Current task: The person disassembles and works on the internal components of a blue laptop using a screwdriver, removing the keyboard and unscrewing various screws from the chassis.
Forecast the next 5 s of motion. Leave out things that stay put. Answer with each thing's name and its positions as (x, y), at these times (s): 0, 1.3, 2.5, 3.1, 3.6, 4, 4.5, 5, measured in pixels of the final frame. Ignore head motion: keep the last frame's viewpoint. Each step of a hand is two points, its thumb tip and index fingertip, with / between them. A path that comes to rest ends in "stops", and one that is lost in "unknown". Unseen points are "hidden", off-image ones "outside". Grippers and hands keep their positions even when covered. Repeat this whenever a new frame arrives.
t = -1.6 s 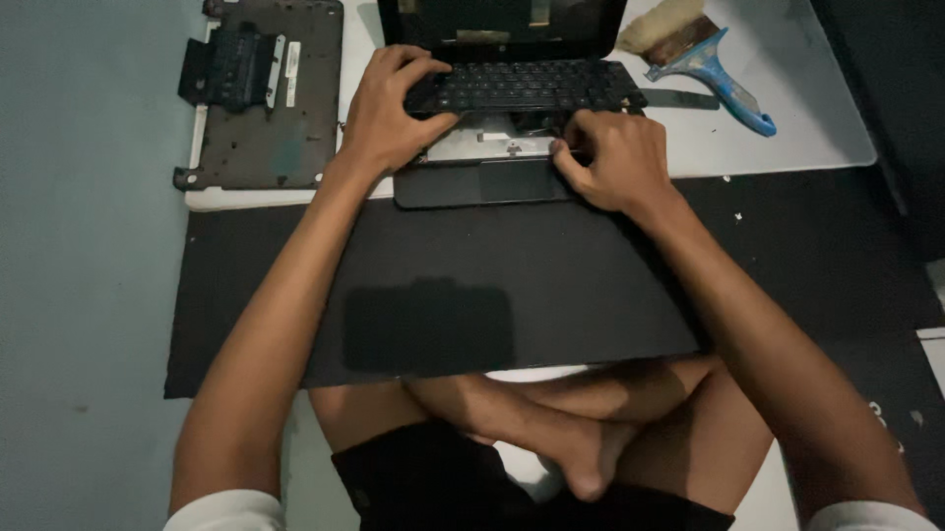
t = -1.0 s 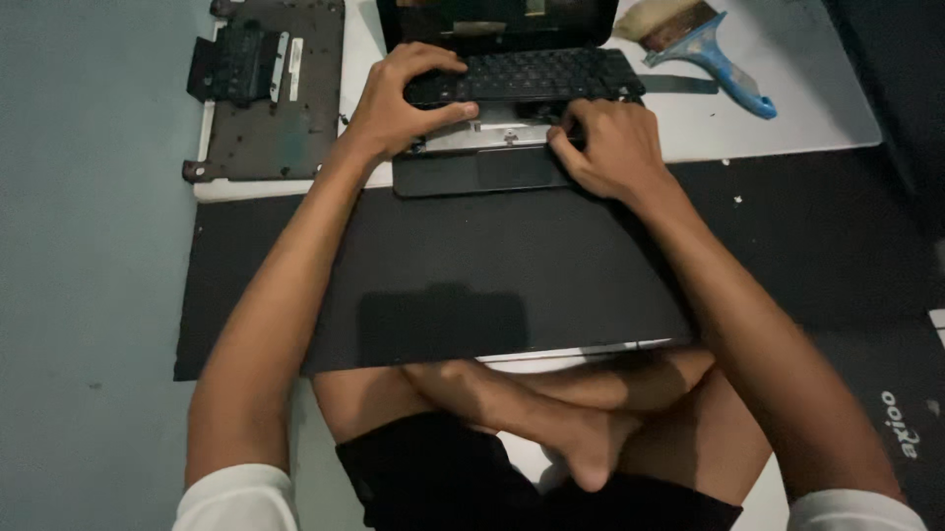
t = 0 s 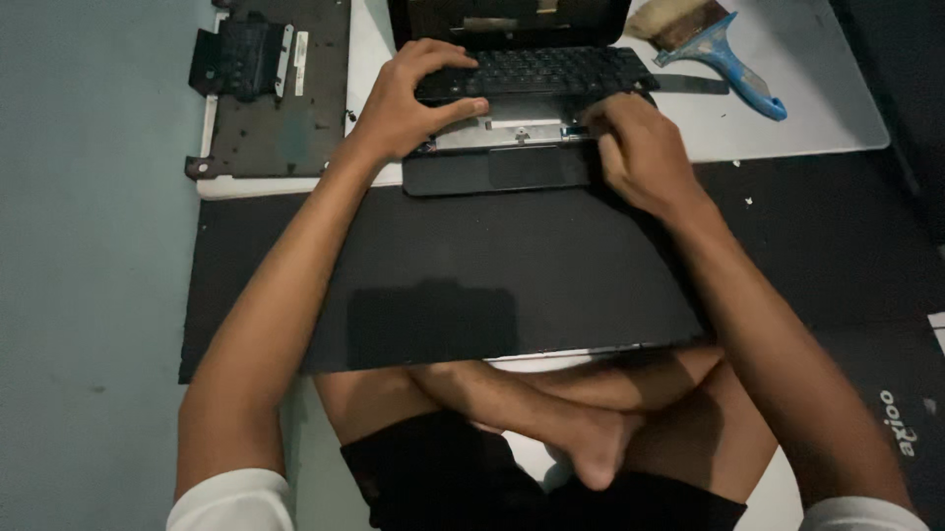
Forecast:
black laptop keyboard: (534, 71) (584, 48) (531, 66) (533, 65) (538, 21) (562, 1) (570, 7) outside
left hand: (482, 106)/(476, 62) (488, 118)/(457, 13) (402, 16)/(444, 27) outside outside outside (450, 41)/outside outside
right hand: (607, 133)/(585, 119) (684, 73)/(715, 29) (627, 32)/(639, 18) (638, 47)/(642, 10) outside outside (740, 5)/outside (725, 25)/outside

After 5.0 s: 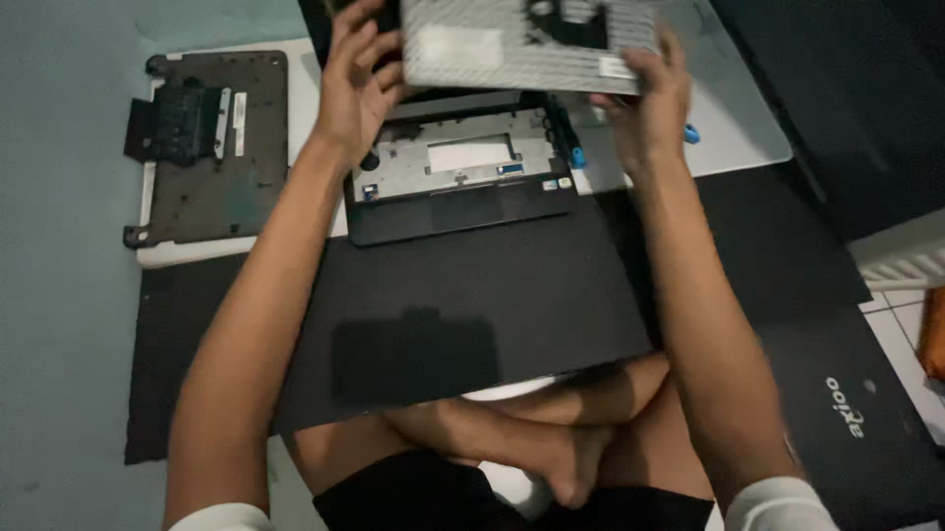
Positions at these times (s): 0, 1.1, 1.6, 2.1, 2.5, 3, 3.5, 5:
black laptop keyboard: (529, 40) (688, 53) stops
blue and black screwdriver: (571, 140) (571, 140) (571, 140) (571, 140) (571, 140) (566, 113) (570, 101) (462, 83)
left hand: (377, 47)/(379, 7) (432, 129)/(443, 124) (333, 44)/(320, 44) unknown
right hand: (632, 59)/(654, 21) (588, 61)/(594, 56) (542, 109)/(558, 101) (510, 159)/(509, 150) (571, 126)/(581, 109) (574, 119)/(588, 121) (590, 126)/(595, 104) (490, 90)/(487, 66)

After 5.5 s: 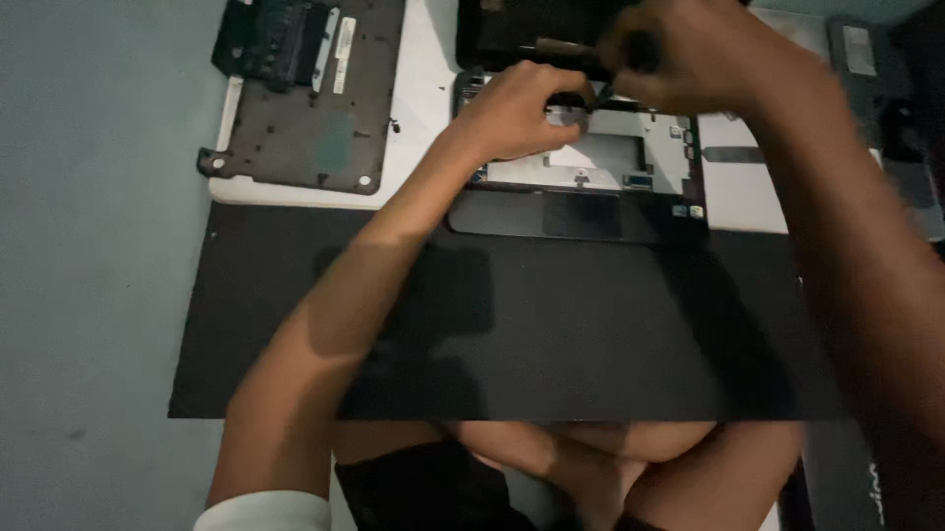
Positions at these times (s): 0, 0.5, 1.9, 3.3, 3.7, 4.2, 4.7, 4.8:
left hand: (580, 124)/(594, 95) (586, 125)/(593, 104) (579, 110)/(599, 100) (568, 78)/(592, 81) (582, 103)/(586, 101) (569, 107)/(580, 106) (577, 101)/(588, 99) (580, 106)/(592, 99)
right hand: (628, 84)/(617, 48) (615, 50)/(611, 41) (605, 61)/(621, 58) (612, 49)/(615, 14) (619, 31)/(622, 28) (611, 69)/(615, 17) (626, 64)/(618, 24) (615, 58)/(624, 11)

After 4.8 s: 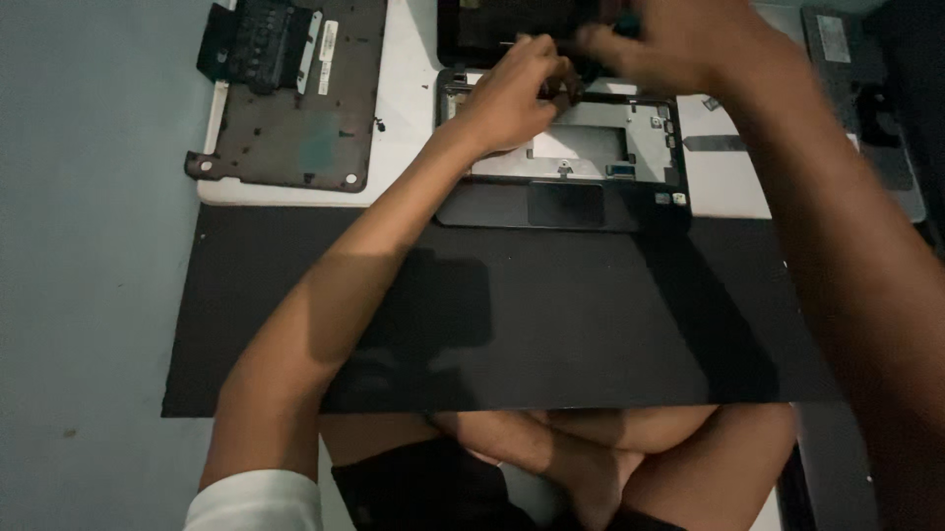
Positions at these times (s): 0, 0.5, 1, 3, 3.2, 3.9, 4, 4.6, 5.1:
left hand: (559, 100)/(570, 93) (545, 99)/(576, 66) (554, 101)/(571, 84) (565, 100)/(569, 99) (566, 100)/(571, 94) (550, 104)/(571, 80) (558, 101)/(568, 90) stops
right hand: (587, 51)/(595, 5) (594, 51)/(593, 37) (594, 52)/(587, 27) unknown

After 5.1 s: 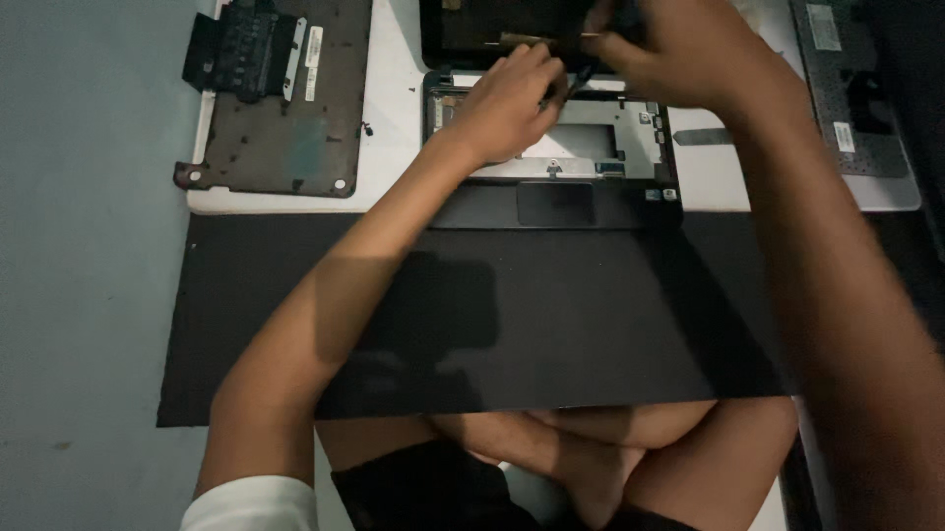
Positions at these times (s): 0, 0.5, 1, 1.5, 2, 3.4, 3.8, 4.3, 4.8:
blue and black screwdriver: (589, 68) (642, 89) (634, 95) (601, 97) (593, 99) (545, 63) (541, 61) (552, 60) (553, 64)
left hand: (561, 101)/(563, 95) (537, 57)/(526, 73) (370, 80)/(361, 72) (528, 101)/(537, 92) (533, 109)/(537, 106) (521, 103)/(528, 105) (530, 109)/(530, 105) (528, 103)/(533, 105) (519, 96)/(528, 102)
right hand: (602, 46)/(597, 30) (672, 78)/(677, 77) (656, 89)/(660, 83) (621, 83)/(623, 86) (616, 87)/(618, 86) (559, 41)/(562, 36) (550, 52)/(529, 15) (548, 45)/(553, 15) (550, 41)/(564, 22)

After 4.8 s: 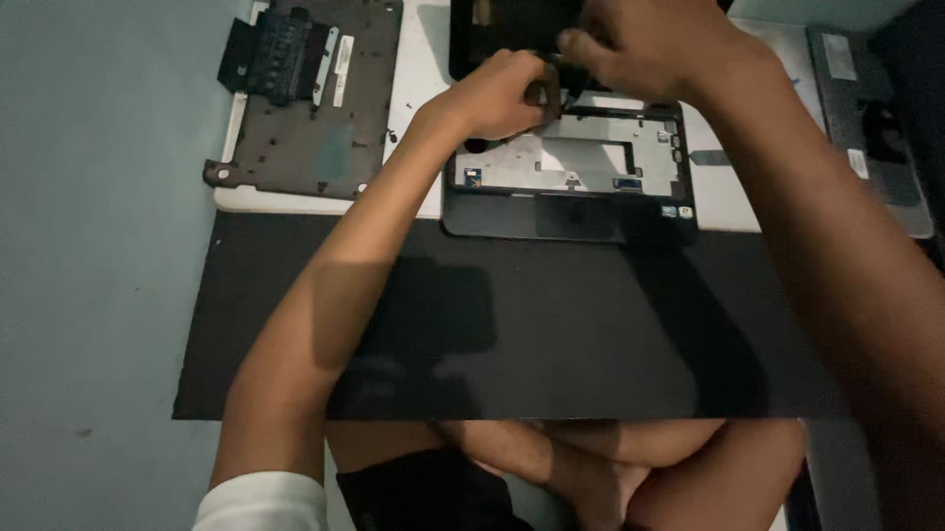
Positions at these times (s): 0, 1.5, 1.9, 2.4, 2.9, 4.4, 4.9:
left hand: (540, 109)/(548, 116) (546, 118)/(551, 120) (542, 114)/(547, 106) (557, 115)/(560, 98) (552, 114)/(544, 110) (547, 115)/(562, 102) (541, 114)/(549, 110)

